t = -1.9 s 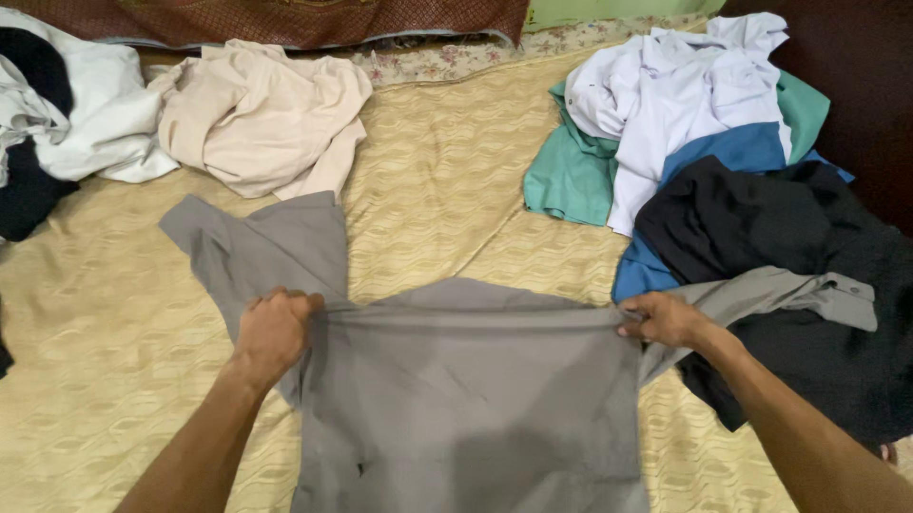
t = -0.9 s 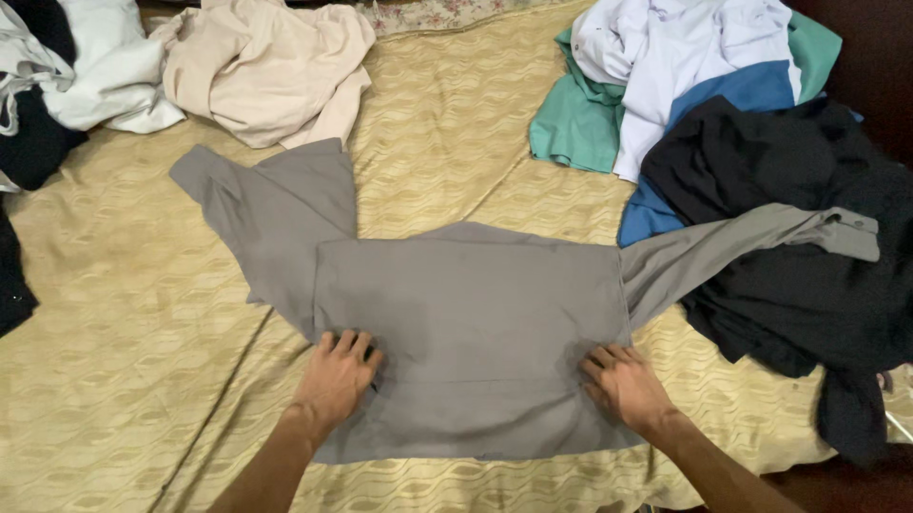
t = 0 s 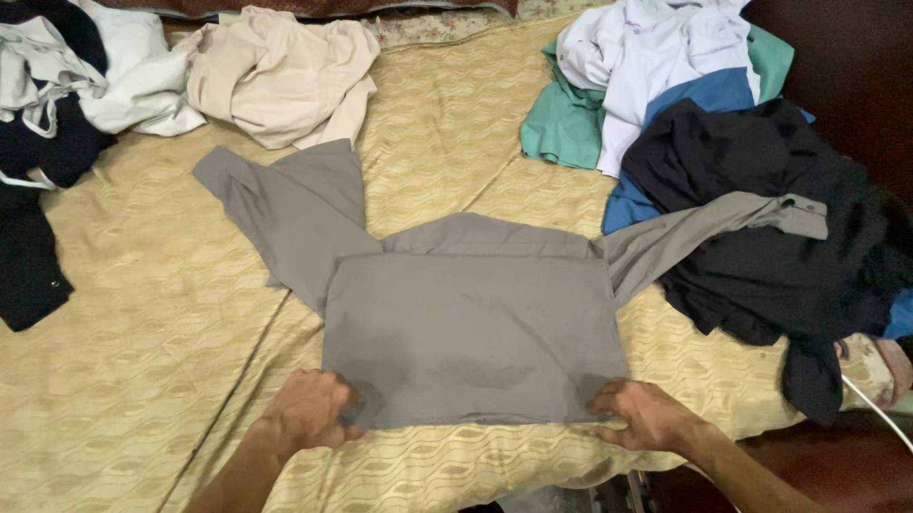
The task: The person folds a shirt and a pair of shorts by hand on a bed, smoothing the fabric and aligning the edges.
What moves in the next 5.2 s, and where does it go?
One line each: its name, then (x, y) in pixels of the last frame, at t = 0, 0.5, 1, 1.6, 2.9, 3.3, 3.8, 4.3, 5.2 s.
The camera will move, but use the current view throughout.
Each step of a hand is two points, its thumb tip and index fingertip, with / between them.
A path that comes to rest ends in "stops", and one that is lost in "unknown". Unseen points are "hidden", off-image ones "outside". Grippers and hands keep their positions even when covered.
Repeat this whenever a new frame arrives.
gray button-up shirt: (471, 325) (462, 319) (498, 292) (535, 256) (446, 317) (429, 311) (456, 311) (470, 314) (423, 296)
left hand: (364, 437)/(345, 409) (432, 321)/(412, 279) (480, 263)/(444, 234) (720, 225)/(681, 180) (340, 285)/(325, 288) (316, 277)/(302, 271) (448, 267)/(445, 261) (478, 317)/(473, 260) (362, 277)/(350, 260)
right hand: (599, 431)/(592, 403) (503, 330)/(517, 286) (666, 264)/(677, 271) (652, 258)/(662, 254) (439, 355)/(465, 296) (455, 307)/(482, 281) (513, 276)/(520, 266) (508, 319)/(522, 277) (475, 287)/(495, 260)

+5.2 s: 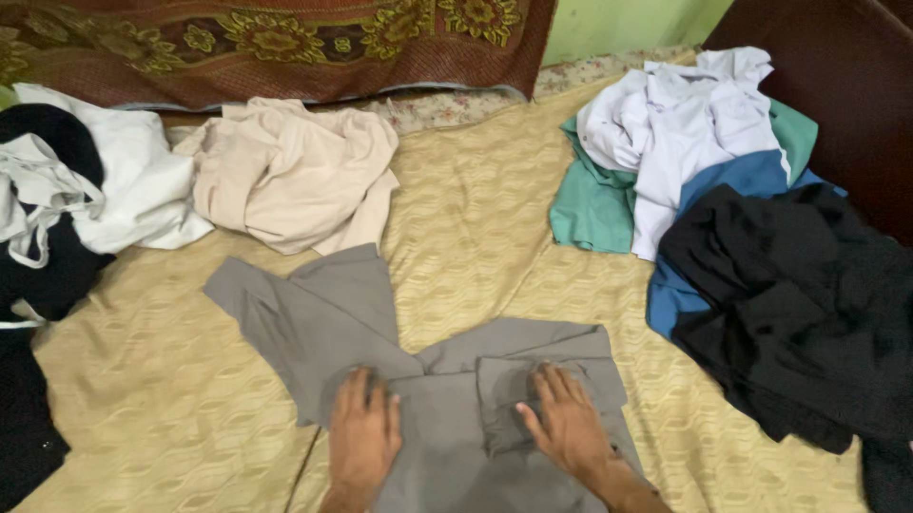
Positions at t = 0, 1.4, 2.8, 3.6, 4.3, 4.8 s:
gray button-up shirt: (464, 420) outside (516, 442) (501, 443) (539, 437) (527, 438)
left hand: (394, 400)/(379, 380) (320, 399)/(309, 403) (458, 434)/(389, 372) (416, 419)/(385, 435) (530, 462)/(499, 427) (517, 461)/(487, 423)
right hand: (522, 407)/(538, 370) (406, 340)/(386, 355) (641, 362)/(650, 357) (581, 430)/(600, 419) (596, 463)/(631, 451) (561, 484)/(566, 432)

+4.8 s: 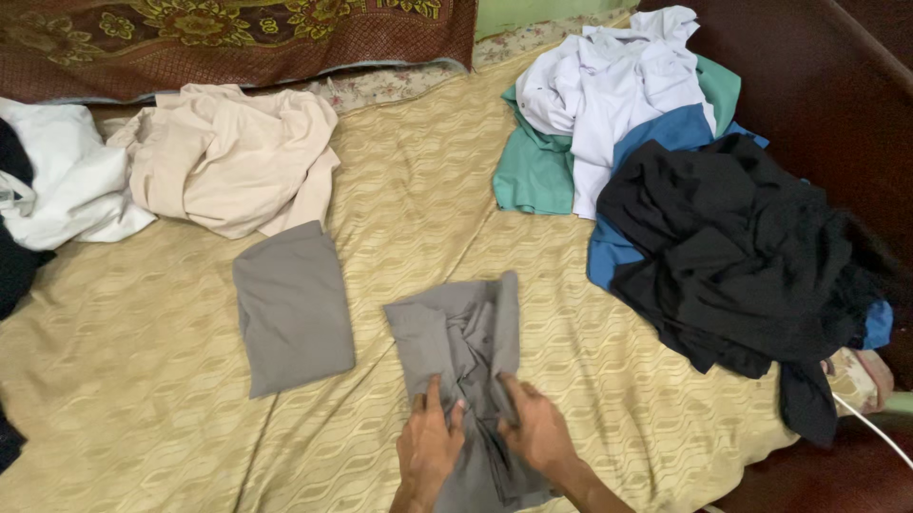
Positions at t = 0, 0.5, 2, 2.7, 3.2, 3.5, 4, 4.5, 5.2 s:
gray button-up shirt: (471, 385) (460, 380) (465, 374) (439, 367) (470, 340) (455, 359) (430, 366) (439, 367) (377, 328)
left hand: (461, 406)/(433, 375) outside/(464, 431) (417, 343)/(411, 334) (479, 410)/(457, 345) (423, 357)/(415, 345) (416, 354)/(419, 366) (388, 363)/(352, 358) (392, 340)/(392, 338) (339, 327)/(331, 329)
right hand: (503, 422)/(507, 375) (502, 474)/(488, 430) (500, 357)/(537, 357) (516, 316)/(510, 323) (517, 370)/(520, 371) (508, 376)/(516, 378) (491, 375)/(516, 370) (501, 351)/(501, 338) (444, 317)/(452, 311)

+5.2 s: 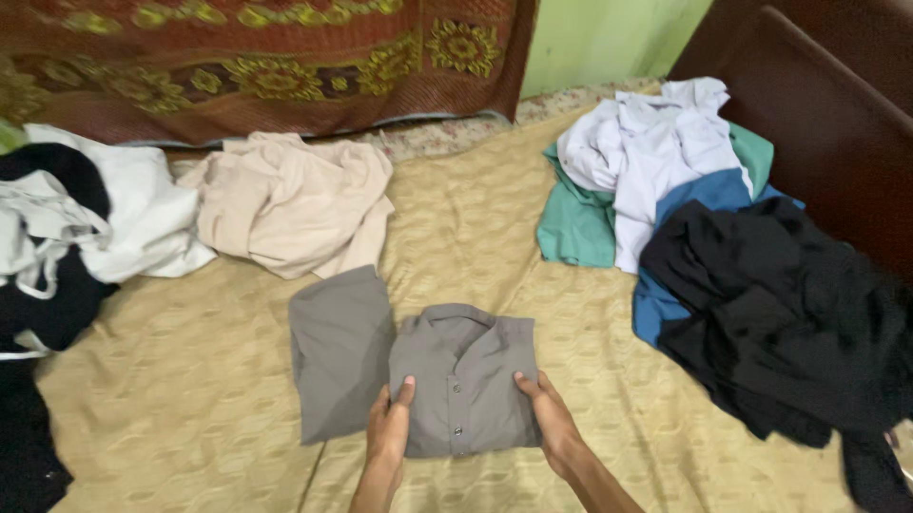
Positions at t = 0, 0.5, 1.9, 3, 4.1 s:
gray button-up shirt: (462, 382) (341, 356) (506, 280) (526, 274) (526, 274)
folded gray trousers: (341, 353) (341, 353) (507, 234) hidden hidden
teal green trousers: (576, 224) (576, 224) (576, 224) (639, 201) outside
left hand: (410, 381)/(396, 383) (311, 362)/(274, 375) (462, 298)/(423, 286) (623, 227)/(626, 231) outside
right hand: (519, 374)/(521, 369) (408, 364)/(429, 377) (558, 322)/(584, 322) (654, 215)/(641, 211) unknown

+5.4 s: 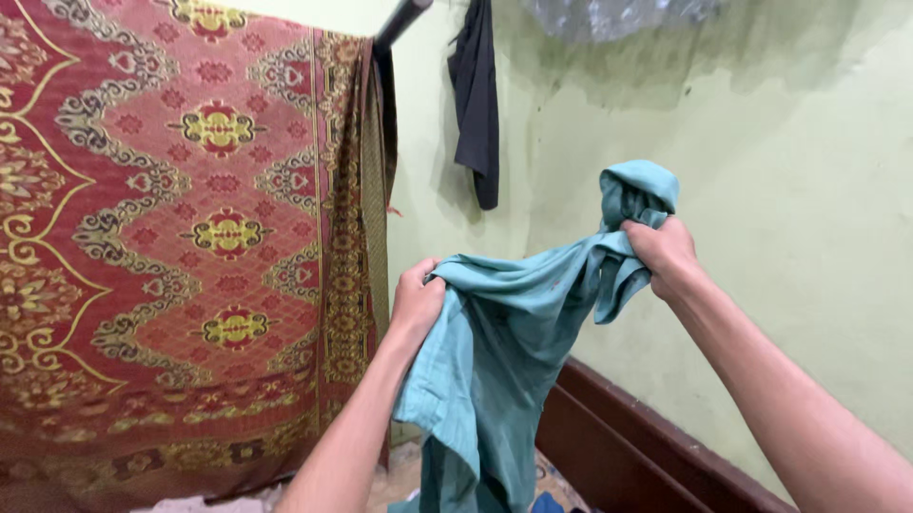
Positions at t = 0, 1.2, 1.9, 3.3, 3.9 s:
teal green trousers: (499, 349) (494, 427) (453, 437) (477, 444) (502, 463)
left hand: (439, 276)/(450, 266) (456, 328)/(464, 314) (460, 313)/(460, 304) (480, 365)/(480, 351) (454, 362)/(459, 356)
right hand: (626, 225)/(628, 224) (542, 386)/(546, 358) (501, 342)/(493, 334) (496, 336)/(495, 342) (563, 304)/(573, 306)

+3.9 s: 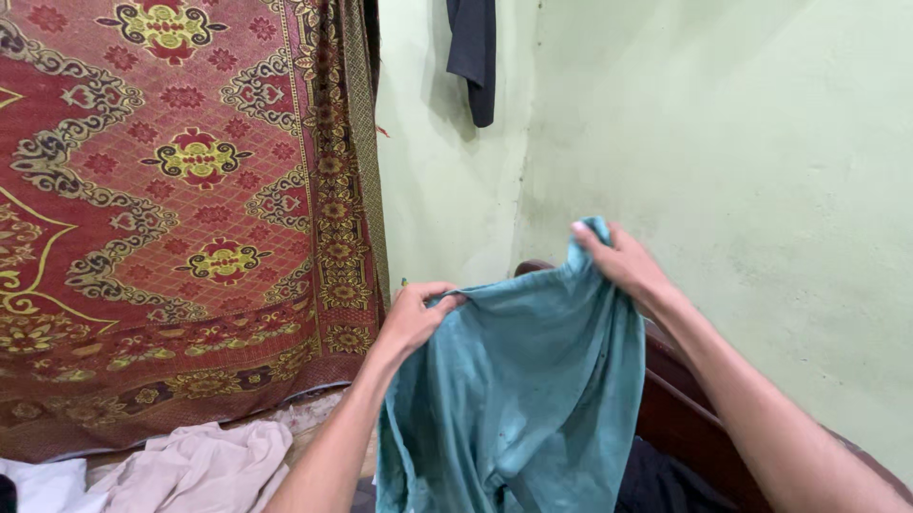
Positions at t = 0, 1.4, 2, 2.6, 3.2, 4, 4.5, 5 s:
teal green trousers: (514, 392) (499, 417) (452, 422) (501, 432) (484, 397) (481, 406) (464, 406) (476, 404)
left hand: (462, 297)/(467, 290) (357, 340)/(368, 323) (430, 326)/(426, 307) (356, 344)/(390, 331) (347, 336)/(337, 352) (437, 319)/(418, 315) (446, 308)/(449, 313) (450, 329)/(458, 331)
right hand: (580, 231)/(589, 232) (596, 340)/(607, 296) (455, 362)/(465, 345) (562, 321)/(564, 287) (617, 280)/(649, 294) (523, 283)/(514, 286) (470, 318)/(469, 305) (502, 309)/(490, 309)

